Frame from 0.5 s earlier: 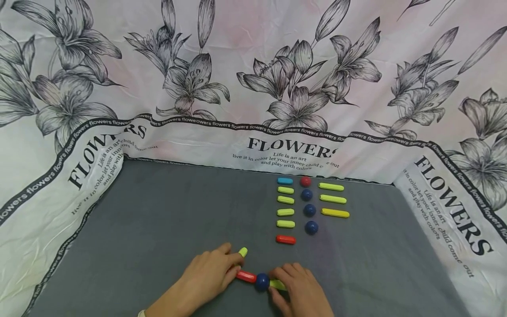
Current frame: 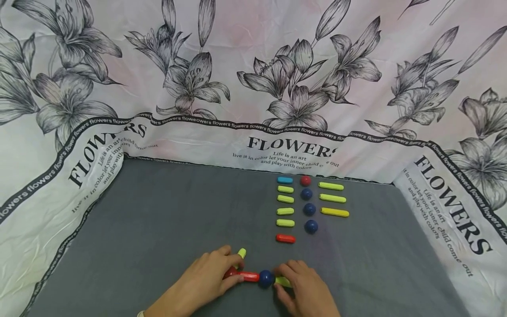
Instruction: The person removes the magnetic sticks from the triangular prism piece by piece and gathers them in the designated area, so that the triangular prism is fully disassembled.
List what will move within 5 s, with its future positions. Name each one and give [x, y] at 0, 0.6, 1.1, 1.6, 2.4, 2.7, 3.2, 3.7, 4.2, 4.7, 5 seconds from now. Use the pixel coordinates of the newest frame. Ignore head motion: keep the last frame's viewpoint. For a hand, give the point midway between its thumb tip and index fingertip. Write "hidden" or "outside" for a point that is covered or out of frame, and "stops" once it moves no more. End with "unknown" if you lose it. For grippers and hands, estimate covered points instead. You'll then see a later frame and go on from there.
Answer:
short lime-green magnetic stick: [283, 282] [286, 254] stops
dark blue magnetic ball: [266, 279] [265, 277] [265, 277] [266, 277] [265, 276] [265, 276] [277, 276] [304, 252] [313, 245] stops
short lime-green magnetic stick: [240, 256] [240, 255] [241, 254] [241, 255] [240, 254] [240, 254] [244, 254] [249, 262] stops
short red magnetic stick: [249, 276] [249, 276] [249, 275] [249, 275] [250, 275] [250, 275] [250, 277] [246, 285] stops
right hand: [277, 282] [286, 255] [284, 252] [285, 252] [259, 277] [259, 277] [272, 272] [301, 248] [312, 242] [313, 242] [307, 240]

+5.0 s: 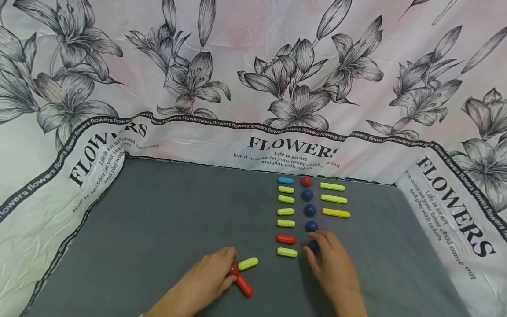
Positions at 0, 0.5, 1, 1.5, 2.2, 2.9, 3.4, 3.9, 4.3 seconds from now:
short lime-green magnetic stick: [248, 263] [247, 265] [245, 267] [246, 268] [274, 269] [289, 269] stops
short red magnetic stick: [244, 286] [243, 287] [242, 288] [242, 287] [243, 287] [246, 286] [248, 284] [252, 279] [249, 279]
right hand: [307, 241] [250, 264] [243, 268] [244, 268] [267, 270] [287, 270] [285, 270] [269, 269] [248, 279]

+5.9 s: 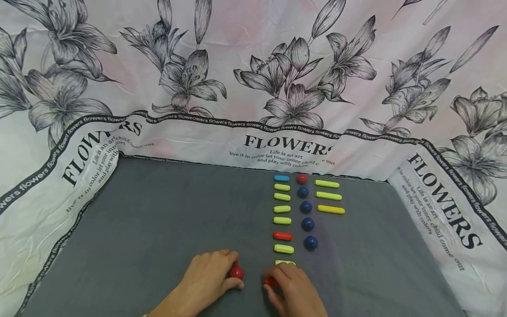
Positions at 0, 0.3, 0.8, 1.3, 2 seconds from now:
short red magnetic stick: [271, 281] [278, 285] [283, 283] stops
left hand: [243, 277] [243, 277] [244, 277] [242, 271] [229, 266]
right hand: [268, 282] [275, 285] [280, 283] [270, 277] [236, 276]

